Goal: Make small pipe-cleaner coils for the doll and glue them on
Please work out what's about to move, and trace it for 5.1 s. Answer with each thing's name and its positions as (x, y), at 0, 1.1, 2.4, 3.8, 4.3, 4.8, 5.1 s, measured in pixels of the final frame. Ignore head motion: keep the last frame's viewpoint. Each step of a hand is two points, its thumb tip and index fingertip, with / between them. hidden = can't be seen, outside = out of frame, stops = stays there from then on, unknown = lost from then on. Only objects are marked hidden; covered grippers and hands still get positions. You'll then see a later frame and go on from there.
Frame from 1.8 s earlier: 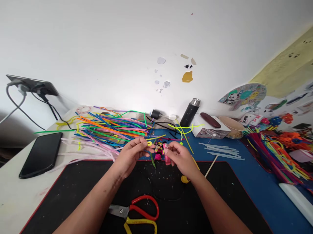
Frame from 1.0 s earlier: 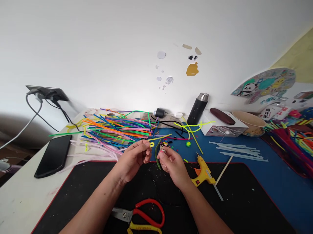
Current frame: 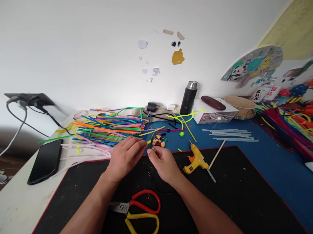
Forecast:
pink lighter: (154, 151) (153, 151) (153, 151) (155, 148) (157, 145) (159, 143) (160, 142)
left hand: (144, 146)/(148, 145) (145, 148)/(150, 147) (148, 143)/(144, 147) (147, 140)/(142, 147) (149, 142)/(145, 147) (152, 145)/(149, 149) (153, 147)/(151, 149)
right hand: (147, 150)/(156, 159) (147, 149)/(155, 158) (145, 149)/(154, 160) (147, 146)/(156, 156) (148, 145)/(152, 149) (150, 144)/(154, 147) (152, 143)/(155, 146)

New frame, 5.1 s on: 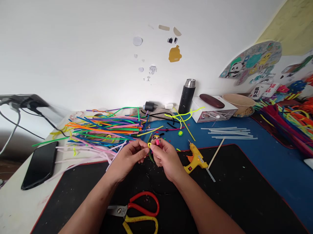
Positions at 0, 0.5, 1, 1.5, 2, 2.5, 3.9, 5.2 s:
small yellow pipe-cleaner coil: (149, 145) (148, 146) (142, 141) (143, 142) (145, 144) (146, 145) (145, 145) (147, 148)
pink lighter: (157, 142) (157, 143) (154, 146) (151, 151) (151, 151) (151, 152) (153, 149) (152, 152)
left hand: (151, 148)/(148, 150) (150, 147)/(148, 150) (145, 142)/(141, 146) (146, 144)/(142, 147) (148, 145)/(144, 148) (149, 146)/(145, 149) (148, 146)/(143, 149) (149, 150)/(145, 152)
right hand: (150, 144)/(153, 147) (148, 145)/(152, 148) (147, 144)/(153, 153) (145, 151)/(152, 161) (144, 153)/(144, 161) (143, 154)/(144, 162) (145, 147)/(154, 157) (146, 153)/(153, 160)

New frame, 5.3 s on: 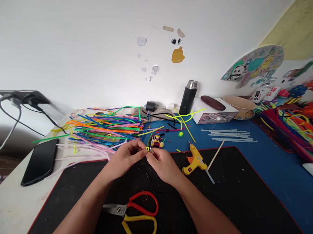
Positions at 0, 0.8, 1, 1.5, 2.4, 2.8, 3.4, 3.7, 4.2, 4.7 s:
small yellow pipe-cleaner coil: (148, 149) (148, 147) (149, 149) (149, 151) (147, 147) (146, 150) (145, 147) (146, 148) (146, 148) (143, 144)
pink lighter: (152, 151) (157, 145) (157, 145) (156, 145) (155, 147) (153, 149) (156, 146) (156, 146) (156, 146) (152, 151)
left hand: (150, 150)/(145, 152) (150, 148)/(146, 151) (151, 149)/(148, 153) (151, 147)/(147, 152) (149, 144)/(145, 149) (148, 144)/(147, 147) (146, 145)/(144, 146) (146, 145)/(144, 146) (147, 146)/(146, 147) (143, 142)/(141, 144)
right hand: (146, 153)/(153, 161) (150, 144)/(152, 150) (149, 144)/(153, 149) (149, 145)/(152, 150) (146, 147)/(150, 151) (145, 150)/(152, 155) (148, 146)/(152, 153) (148, 145)/(152, 152) (148, 146)/(151, 153) (144, 150)/(153, 160)

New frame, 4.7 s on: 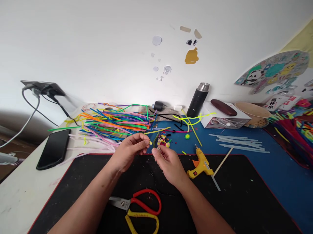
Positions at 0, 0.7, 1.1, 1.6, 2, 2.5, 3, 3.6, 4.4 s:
small yellow pipe-cleaner coil: (151, 143) (153, 148) (154, 149) (153, 147) (153, 145) (153, 147) stops
left hand: (152, 141)/(148, 143) (155, 146)/(152, 146) (155, 147)/(152, 147) (155, 145)/(152, 145) (154, 143)/(150, 144) (155, 145)/(151, 146) stops
right hand: (152, 148)/(159, 160) (151, 155)/(156, 163) (152, 154)/(156, 162) (149, 153)/(156, 162) (148, 153)/(157, 161) (150, 153)/(157, 163) (150, 154)/(156, 163) stops

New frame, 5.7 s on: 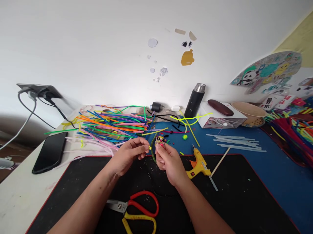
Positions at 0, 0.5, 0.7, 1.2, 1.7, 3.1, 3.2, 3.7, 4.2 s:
right hand: (155, 142)/(158, 154) (154, 142)/(158, 155) (153, 143)/(157, 155) (154, 143)/(157, 153) (152, 147)/(153, 152) (153, 153)/(153, 155) stops

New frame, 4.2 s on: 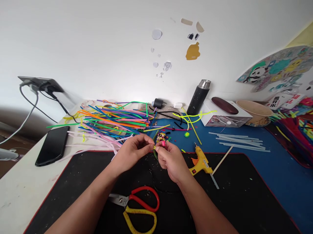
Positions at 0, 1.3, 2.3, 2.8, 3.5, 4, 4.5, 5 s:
right hand: (154, 147)/(158, 148) (155, 143)/(156, 147) (152, 147)/(152, 143) (152, 147)/(151, 144) (152, 148)/(151, 142) (152, 147)/(150, 144) (153, 146)/(152, 145) (155, 143)/(156, 149)

